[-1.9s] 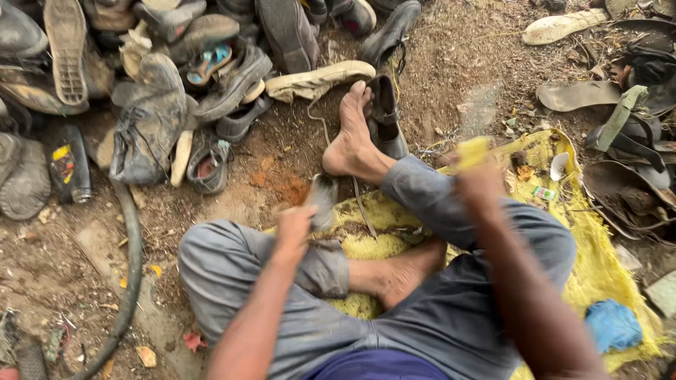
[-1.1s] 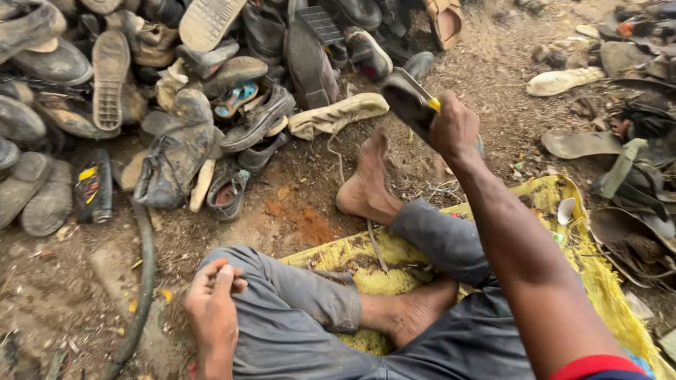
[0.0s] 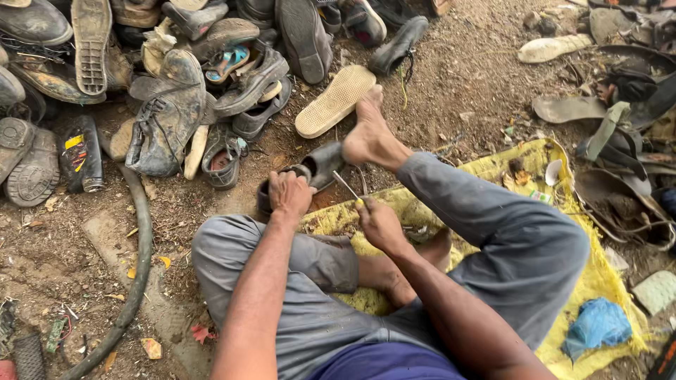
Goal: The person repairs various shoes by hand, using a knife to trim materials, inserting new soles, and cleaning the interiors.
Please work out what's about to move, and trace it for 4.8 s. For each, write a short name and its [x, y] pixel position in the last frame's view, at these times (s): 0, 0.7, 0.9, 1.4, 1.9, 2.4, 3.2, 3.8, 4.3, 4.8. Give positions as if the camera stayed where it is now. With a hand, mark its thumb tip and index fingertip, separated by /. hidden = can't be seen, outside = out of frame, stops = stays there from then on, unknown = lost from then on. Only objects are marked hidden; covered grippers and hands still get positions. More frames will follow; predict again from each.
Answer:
yellow-handled knife: [351, 191] [329, 192] [328, 190] [319, 196] [309, 203] [323, 236] [381, 243] [379, 233] [385, 237] [387, 242]
dark strap shoe: [304, 177] [303, 172] [305, 166] [308, 165] [311, 166] [327, 180] [372, 178] [380, 175] [394, 174] [372, 196]
left hand: [308, 187]/[298, 189] [314, 182]/[307, 186] [316, 184]/[303, 188] [313, 178]/[301, 181] [312, 179]/[306, 179] [314, 215]/[300, 209] [381, 205]/[378, 207] [381, 189]/[382, 187] [386, 220]/[376, 210] [366, 235]/[363, 234]
right hand: [359, 202]/[361, 208] [341, 207]/[343, 204] [339, 206]/[339, 201] [321, 198]/[326, 208] [308, 206]/[310, 210] [327, 240]/[328, 247] [384, 259]/[388, 260] [376, 239]/[375, 243] [380, 240]/[375, 248] [383, 242]/[384, 252]

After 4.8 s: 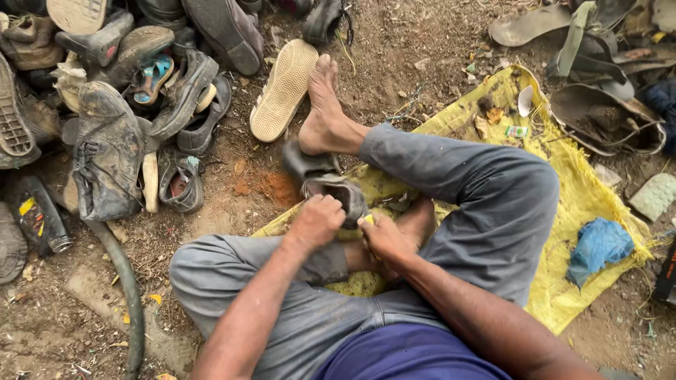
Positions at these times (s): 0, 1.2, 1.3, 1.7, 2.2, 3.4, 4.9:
yellow-handled knife: [363, 220] [320, 178] [316, 176] [311, 185] [335, 196] [313, 156] [314, 196]
dark strap shoe: [325, 185] [267, 192] [265, 192] [266, 190] [266, 188] [279, 199] [269, 184]
left hand: [339, 220]/[336, 219] [311, 168]/[302, 175] [308, 167]/[299, 174] [302, 167]/[295, 169] [292, 191]/[279, 184] [327, 216]/[322, 215] [294, 168]/[289, 179]
right hand: [360, 220]/[363, 231] [322, 180]/[318, 191] [317, 178]/[318, 191] [311, 191]/[316, 201] [342, 208]/[339, 211] [310, 171]/[324, 170] [318, 204]/[316, 199]

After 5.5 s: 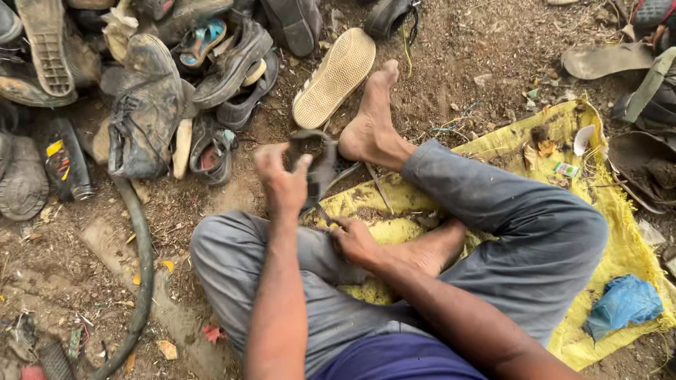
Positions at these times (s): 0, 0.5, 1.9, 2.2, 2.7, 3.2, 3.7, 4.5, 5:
yellow-handled knife: [327, 220] [344, 220] [359, 233] [380, 223] [369, 176] [355, 192] [353, 208] [363, 205] [364, 172]
dark strap shoe: [313, 169] [329, 172] [350, 171] [339, 172] [340, 169] [332, 174] [317, 196] [324, 204] [324, 197]
left hand: [306, 158]/[288, 149] [329, 196]/[320, 189] [337, 171]/[345, 178] [335, 187]/[313, 177] [341, 169]/[336, 170] [331, 171]/[328, 179] [313, 181]/[309, 195] [319, 202]/[313, 217] [336, 183]/[327, 180]
right hand: [333, 225]/[330, 217] [345, 229]/[339, 230] [356, 239]/[357, 235] [387, 243]/[383, 233] [376, 186]/[375, 179] [357, 198]/[358, 196] [364, 213]/[361, 210] [380, 215]/[386, 215] [360, 204]/[359, 194]

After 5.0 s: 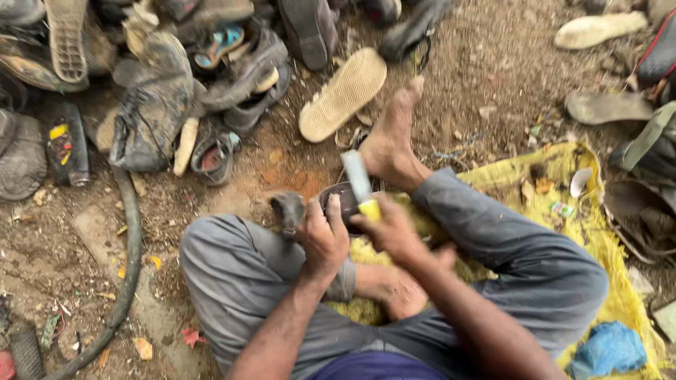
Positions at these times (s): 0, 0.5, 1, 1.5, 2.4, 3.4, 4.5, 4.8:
yellow-handled knife: [362, 190] [399, 187] [437, 184] [402, 193] [405, 190] [332, 196] [313, 196] [321, 206]
dark detached shoe sole: [357, 169] [356, 192] [167, 254] hidden hidden hidden hidden hidden
dusty lace-up shoe: [214, 154] [214, 154] [214, 154] [215, 141] [324, 179] [322, 169] [314, 168] [316, 166]
left hand: [336, 196]/[327, 193] [347, 210]/[329, 216] [210, 271]/[215, 282] [234, 165]/[230, 175] [307, 208]/[303, 207] [317, 192]/[312, 200] [306, 191]/[299, 193] [305, 188]/[297, 191]
right hand: [355, 220]/[355, 210] [445, 164]/[445, 163] [419, 200]/[424, 197] [398, 211]/[400, 211] [397, 204]/[398, 198] [346, 216]/[347, 209] [321, 211]/[324, 206] [328, 215]/[331, 223]

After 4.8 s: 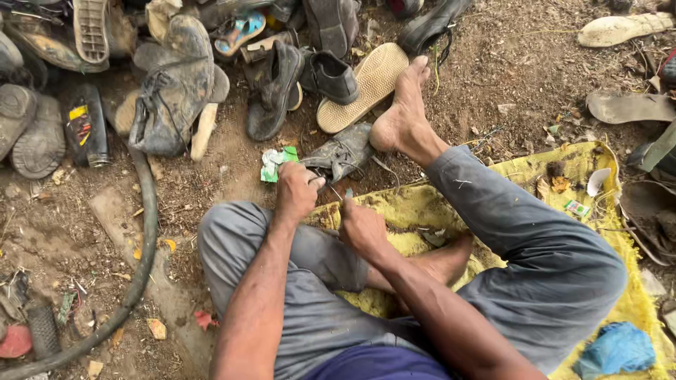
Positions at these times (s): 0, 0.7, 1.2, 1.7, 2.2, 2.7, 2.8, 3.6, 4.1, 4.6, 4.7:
yellow-handled knife: [339, 196] [335, 224] [394, 231] [402, 213] [402, 218] [401, 185] [402, 187] [397, 179] [389, 175] [375, 181] [375, 182]
dusty lace-up shoe: [338, 156] [349, 158] [393, 160] [405, 161] [407, 164] [357, 171] [354, 170] [349, 169] [366, 165] [358, 163] [358, 158]
left hand: [324, 178]/[315, 181] [338, 185]/[330, 187] [409, 196]/[404, 197] [413, 184]/[420, 186] [400, 202]/[411, 197] [402, 178]/[395, 177] [404, 176]/[397, 172] [382, 141]/[378, 148] [385, 161]/[380, 158] [374, 153]/[370, 153] [375, 151]/[373, 151]
right hand: [345, 206]/[348, 214] [339, 234]/[339, 233] [391, 231]/[398, 229] [392, 215]/[393, 212] [396, 221]/[391, 227] [405, 191]/[400, 186] [401, 192]/[401, 188] [399, 183]/[398, 180] [388, 178]/[388, 189] [376, 185]/[378, 189] [375, 191]/[378, 192]

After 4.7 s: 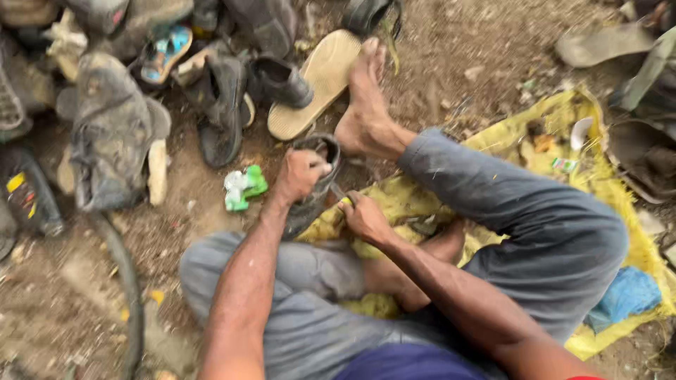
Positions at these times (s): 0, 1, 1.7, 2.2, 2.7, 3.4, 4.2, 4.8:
yellow-handled knife: [341, 196] [337, 208] [354, 229] [345, 254] [351, 269] [389, 225] [374, 243] [357, 201]
dusty lace-up shoe: [311, 186] [313, 191] [337, 204] [333, 200] [336, 206] [348, 178] [346, 177] [322, 184]
left hand: [331, 168]/[328, 168] [337, 182]/[327, 175] [351, 172]/[342, 181] [337, 169]/[334, 176] [338, 172]/[325, 172] [389, 195]/[328, 178] [359, 200]/[342, 175] [319, 209]/[312, 195]
right hand: [343, 206]/[348, 205] [342, 214]/[346, 216] [363, 237]/[374, 249] [341, 253]/[349, 263] [350, 268]/[353, 285] [385, 232]/[386, 236] [371, 243]/[373, 250] [373, 213]/[369, 205]

